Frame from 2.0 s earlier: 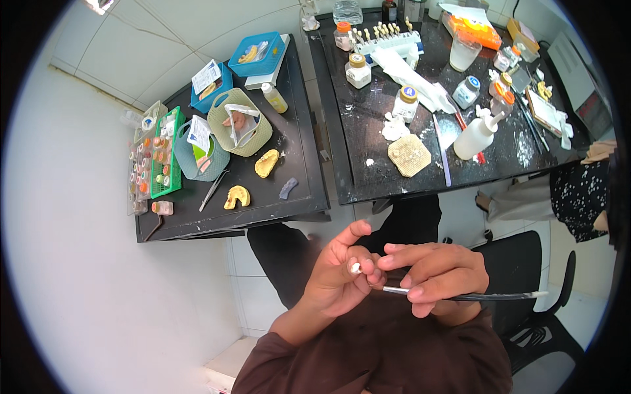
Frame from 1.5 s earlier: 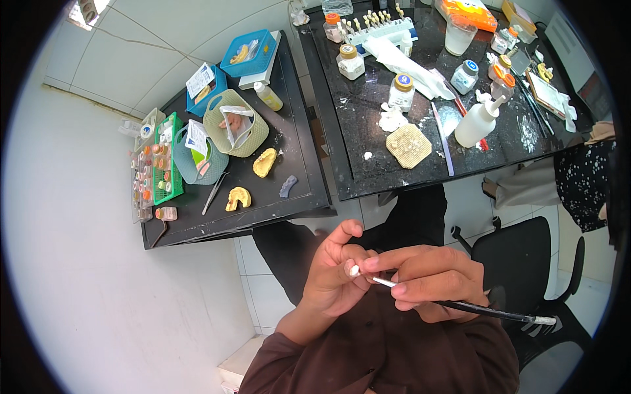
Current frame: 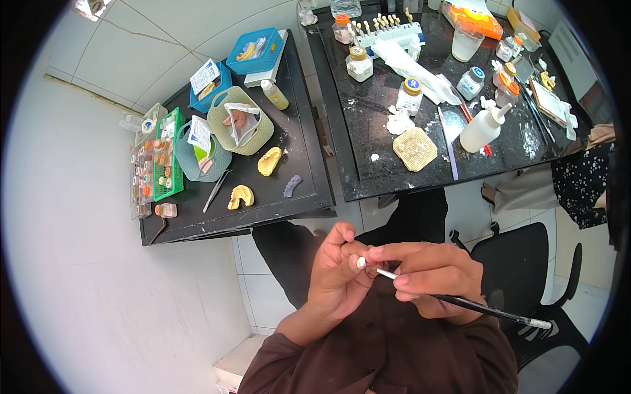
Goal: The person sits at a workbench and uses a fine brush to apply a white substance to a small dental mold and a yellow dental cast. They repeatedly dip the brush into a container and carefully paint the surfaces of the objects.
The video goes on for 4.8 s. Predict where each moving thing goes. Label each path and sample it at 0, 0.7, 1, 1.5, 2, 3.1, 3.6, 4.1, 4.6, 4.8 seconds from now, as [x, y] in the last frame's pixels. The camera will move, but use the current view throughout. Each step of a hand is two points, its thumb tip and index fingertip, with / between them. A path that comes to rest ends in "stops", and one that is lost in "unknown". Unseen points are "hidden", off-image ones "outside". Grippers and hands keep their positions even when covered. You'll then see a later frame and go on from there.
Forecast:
small white dental crown: [362, 262] [359, 261] [357, 260] [362, 259] [361, 257] [360, 279] [362, 280] [363, 276] [364, 270] [364, 268]
fine black-handled brush: [461, 302] [457, 302] [456, 302] [420, 306] [417, 307] [434, 300] [432, 302] [430, 302] [429, 302] [432, 296]
left hand: [351, 259]/[347, 235] [349, 258]/[343, 236] [348, 257]/[342, 236] [352, 256]/[343, 239] [350, 255]/[340, 241] [352, 272]/[329, 253] [352, 270]/[331, 247] [351, 267]/[331, 242] [352, 263]/[333, 238] [353, 261]/[334, 237]
right hand: [398, 284]/[402, 282] [395, 282]/[398, 279] [386, 286]/[398, 281] [377, 282]/[407, 286] [374, 282]/[404, 286] [382, 293]/[413, 286] [383, 296]/[414, 288] [380, 294]/[412, 289] [379, 290]/[411, 286] [384, 284]/[419, 287]

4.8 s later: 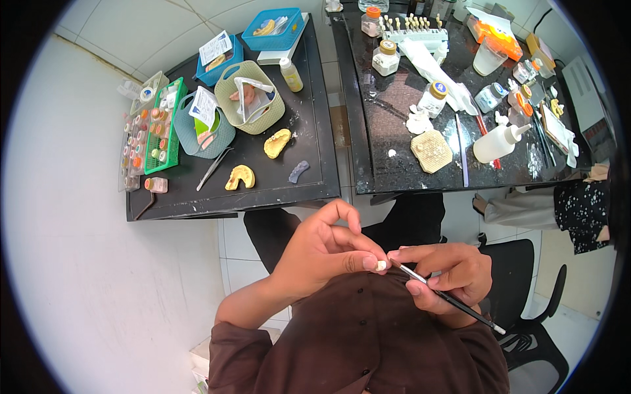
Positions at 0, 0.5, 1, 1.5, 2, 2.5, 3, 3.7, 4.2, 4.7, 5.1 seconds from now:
small white dental crown: [381, 265] [379, 259] [352, 228] [350, 235] [333, 233] [324, 235] [324, 240] [342, 219] [337, 228] [333, 226] [338, 224]
fine black-handled brush: [447, 297] [448, 290] [468, 260] [463, 262] [516, 243] [556, 64] [502, 42] [501, 187] [467, 147] [476, 145] [456, 205]
left hand: [370, 257]/[351, 230] [368, 251]/[353, 230] [341, 229]/[332, 222] [338, 234]/[330, 224] [326, 233]/[318, 227] [318, 234]/[308, 231] [320, 239]/[307, 235] [334, 217]/[320, 213] [330, 225]/[312, 220] [327, 225]/[308, 219] [331, 222]/[313, 216]
right hand: [400, 283]/[434, 287] [402, 272]/[427, 269] [447, 238]/[439, 218] [443, 245]/[434, 224] [500, 207]/[503, 192] [539, 55]/[541, 55] [492, 46]/[503, 52] [477, 154]/[476, 136] [437, 137]/[446, 134] [449, 135]/[456, 129] [419, 178]/[425, 174]

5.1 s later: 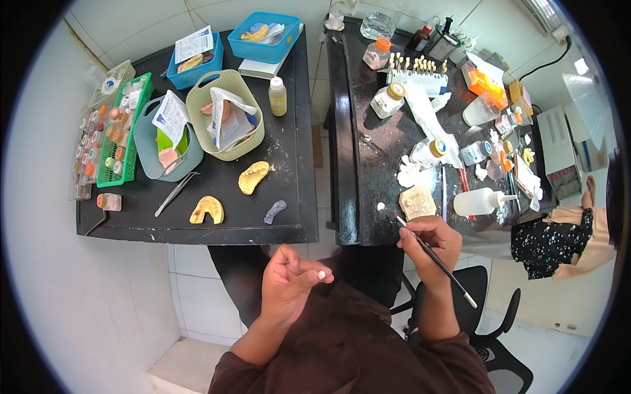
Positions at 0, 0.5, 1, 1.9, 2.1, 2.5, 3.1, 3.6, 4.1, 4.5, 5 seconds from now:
small white dental crown: [321, 275] [326, 272] [327, 270] [321, 271] [317, 272] [321, 283] [318, 281] [325, 282] [336, 283] [343, 285] [344, 287]
fine black-handled brush: [437, 260] [425, 255] [425, 253] [490, 265] [518, 279] [488, 243] [486, 221] [488, 217] [484, 209] stops
white squeeze bottle: [478, 202] [478, 202] [478, 202] [478, 202] [478, 202] [478, 212] [477, 190] stops
thin lilac spatula: [445, 193] [445, 193] [445, 193] [445, 193] [445, 193] [445, 193] [445, 193] [445, 193] [445, 193] [447, 200] [405, 226]
left hand: [315, 273]/[293, 264] [321, 270]/[297, 262] [322, 267]/[298, 260] [315, 268]/[290, 262] [313, 268]/[289, 263] [316, 278]/[291, 274] [313, 279]/[288, 272] [321, 278]/[297, 273] [331, 281]/[308, 272] [338, 283]/[314, 275] [336, 286]/[315, 278]
right hand: [404, 232]/[410, 229] [393, 225]/[403, 228] [392, 224]/[402, 227] [478, 247]/[469, 232] [517, 249]/[518, 249] [460, 221]/[486, 222] [471, 195]/[491, 200] [493, 216]/[498, 202] [443, 222]/[452, 205] [446, 221]/[452, 214] [413, 239]/[412, 228]

